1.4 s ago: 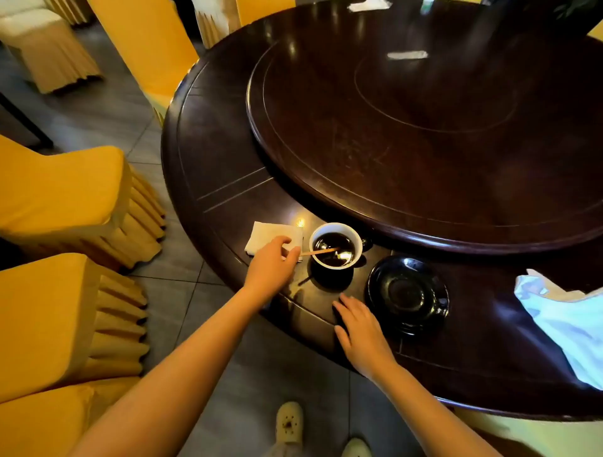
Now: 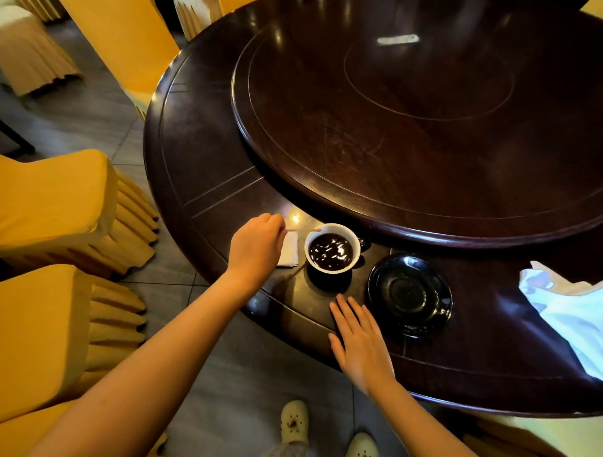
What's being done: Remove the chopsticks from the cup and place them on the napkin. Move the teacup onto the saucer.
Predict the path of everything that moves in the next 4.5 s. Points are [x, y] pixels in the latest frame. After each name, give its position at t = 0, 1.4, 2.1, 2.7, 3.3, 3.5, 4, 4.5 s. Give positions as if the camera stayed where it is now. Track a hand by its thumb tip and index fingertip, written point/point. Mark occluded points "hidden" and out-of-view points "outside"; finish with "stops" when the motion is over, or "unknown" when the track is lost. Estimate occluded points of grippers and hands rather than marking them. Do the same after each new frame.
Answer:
wooden chopstick: [300, 230] [264, 265] stops
black teacup with white interior: [332, 251] [332, 251] [332, 251] [332, 250] [349, 247] [372, 253] [408, 278] [412, 289]
left hand: [285, 225]/[280, 228] [262, 296]/[254, 287] [315, 306]/[299, 274] [320, 309]/[299, 274] [322, 312]/[300, 274] [325, 313]/[301, 274] [358, 330]/[343, 298] [378, 340]/[361, 307]
right hand: [332, 335]/[335, 308] [333, 335]/[335, 306] [370, 257]/[367, 236] [359, 252]/[358, 243] [380, 257]/[376, 252] [404, 265]/[402, 264] [441, 293]/[442, 295] [449, 304]/[448, 309]

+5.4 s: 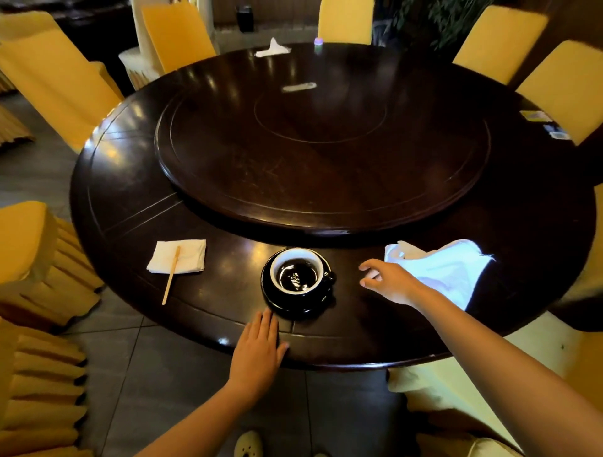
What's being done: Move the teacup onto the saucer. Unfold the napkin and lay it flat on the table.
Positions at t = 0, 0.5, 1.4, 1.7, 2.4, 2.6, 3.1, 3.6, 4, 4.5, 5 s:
white cloth napkin: [445, 270] [435, 276] [443, 301] [469, 259] [533, 229] [542, 209] [471, 197] [541, 199] outside [483, 253] [409, 229]
left hand: [288, 358]/[273, 327] [357, 353]/[356, 320] [453, 264]/[452, 246] [499, 202]/[498, 204] [542, 116]/[553, 125] [572, 80]/[547, 104] [493, 83]/[481, 96] [494, 141]/[483, 149] outside [426, 168]/[415, 178] [337, 158]/[338, 161]
right hand: [360, 281]/[359, 273] [430, 320]/[432, 294] [481, 246]/[474, 255] [513, 191]/[513, 199] [553, 135]/[546, 142] [594, 109]/[571, 118] outside outside outside [591, 138]/[598, 134] [462, 143]/[459, 139]

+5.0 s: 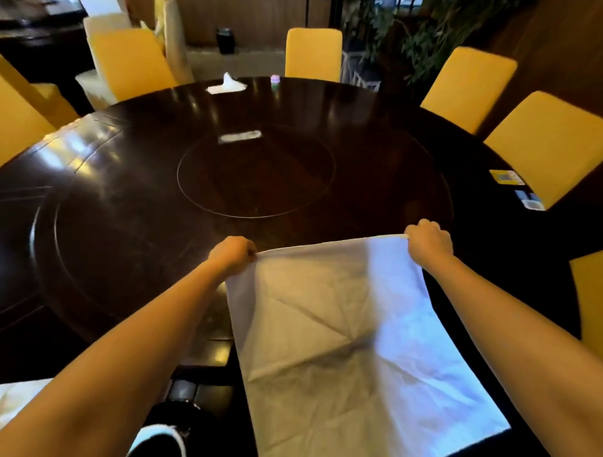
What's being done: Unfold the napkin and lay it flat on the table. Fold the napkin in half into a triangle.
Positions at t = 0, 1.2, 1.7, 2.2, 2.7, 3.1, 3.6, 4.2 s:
white cloth napkin: [351, 344] [338, 340] [343, 340] [343, 354] [338, 368] [305, 393] [288, 343] [289, 334]
left hand: [253, 254]/[256, 254] [311, 333]/[302, 307] [306, 446]/[288, 402] outside/[284, 443] outside/[326, 425] [343, 324]/[339, 327] [233, 283]/[235, 281] [215, 281]/[218, 278]
right hand: [415, 238]/[412, 230] [324, 389]/[319, 382] [404, 422]/[405, 375] outside/[480, 428] [472, 400]/[468, 402] [339, 311]/[323, 301] [271, 260]/[264, 256] [286, 267]/[287, 264]

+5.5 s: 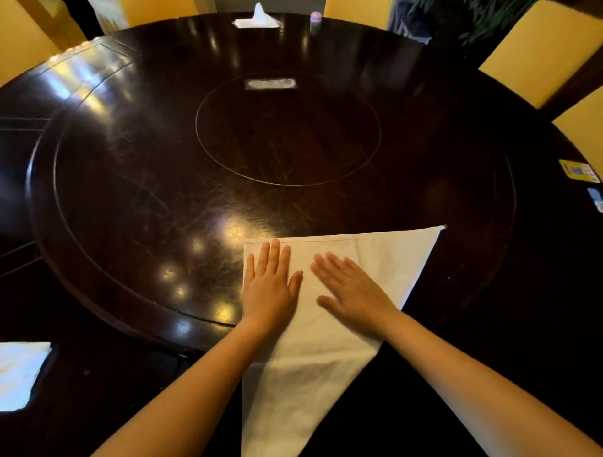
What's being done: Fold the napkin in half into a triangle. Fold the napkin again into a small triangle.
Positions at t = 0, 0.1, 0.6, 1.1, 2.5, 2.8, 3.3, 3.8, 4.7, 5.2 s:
white cloth napkin: [318, 325] [318, 325] [318, 325] [318, 325] [329, 318] [320, 306] [327, 291] [343, 311] outside outside
left hand: [297, 268]/[285, 242] [298, 270]/[284, 242] [297, 269]/[283, 242] [314, 289]/[303, 258] [245, 386]/[242, 375] [225, 299]/[232, 292] [249, 249]/[253, 233] [259, 263]/[258, 258] outside outside
right hand: [317, 294]/[314, 260] [350, 275]/[354, 243] [343, 295]/[342, 260] [350, 365]/[338, 330] [376, 361]/[371, 346] [371, 342]/[372, 338] [369, 342]/[371, 344] [390, 364]/[396, 369] outside outside

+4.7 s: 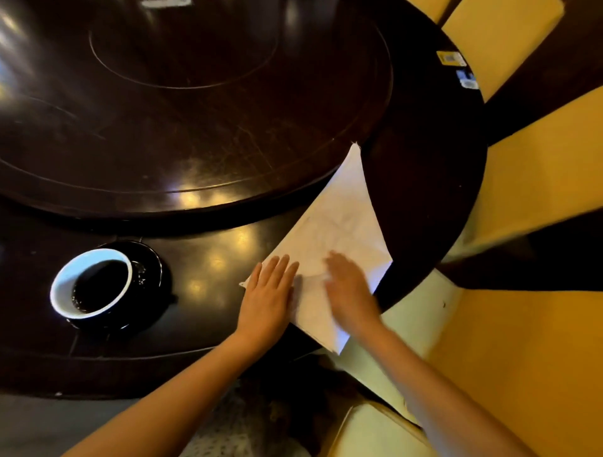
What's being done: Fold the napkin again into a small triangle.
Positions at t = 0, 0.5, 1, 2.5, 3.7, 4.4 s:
white cloth napkin: [330, 253] [330, 256] [330, 256] [335, 266] [346, 248] [340, 260]
left hand: [292, 287]/[292, 262] [292, 294]/[289, 264] [293, 295]/[288, 265] [269, 299]/[269, 287] [355, 324]/[346, 289] [315, 176]/[328, 159]
right hand: [326, 278]/[327, 255] [361, 279]/[380, 254] [347, 347]/[363, 326] [349, 358]/[352, 356] [417, 288]/[424, 284] [388, 235]/[388, 217]

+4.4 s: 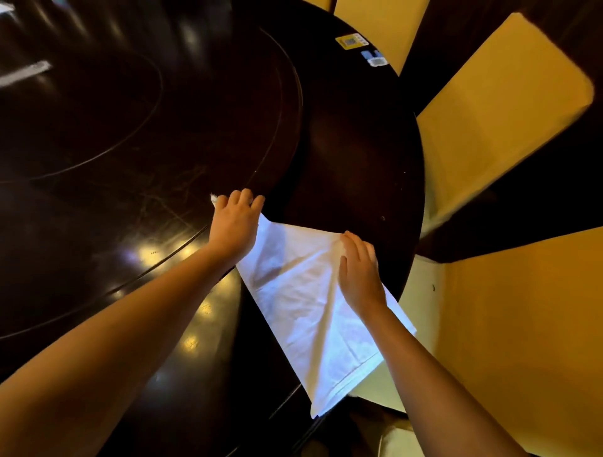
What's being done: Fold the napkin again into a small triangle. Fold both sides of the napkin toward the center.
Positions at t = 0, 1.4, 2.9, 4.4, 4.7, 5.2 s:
white cloth napkin: [311, 300] [327, 318] [323, 316] [326, 330] [310, 313] [287, 288]
left hand: [249, 221]/[257, 197] [299, 346]/[302, 328] [333, 415]/[326, 362] [255, 311]/[252, 318] [217, 312]/[219, 308] [182, 308]/[184, 286]
right hand: [349, 257]/[343, 237] [352, 258]/[345, 239] [310, 256]/[313, 229] [394, 318]/[397, 325] [392, 302]/[399, 300] [370, 284]/[362, 259]

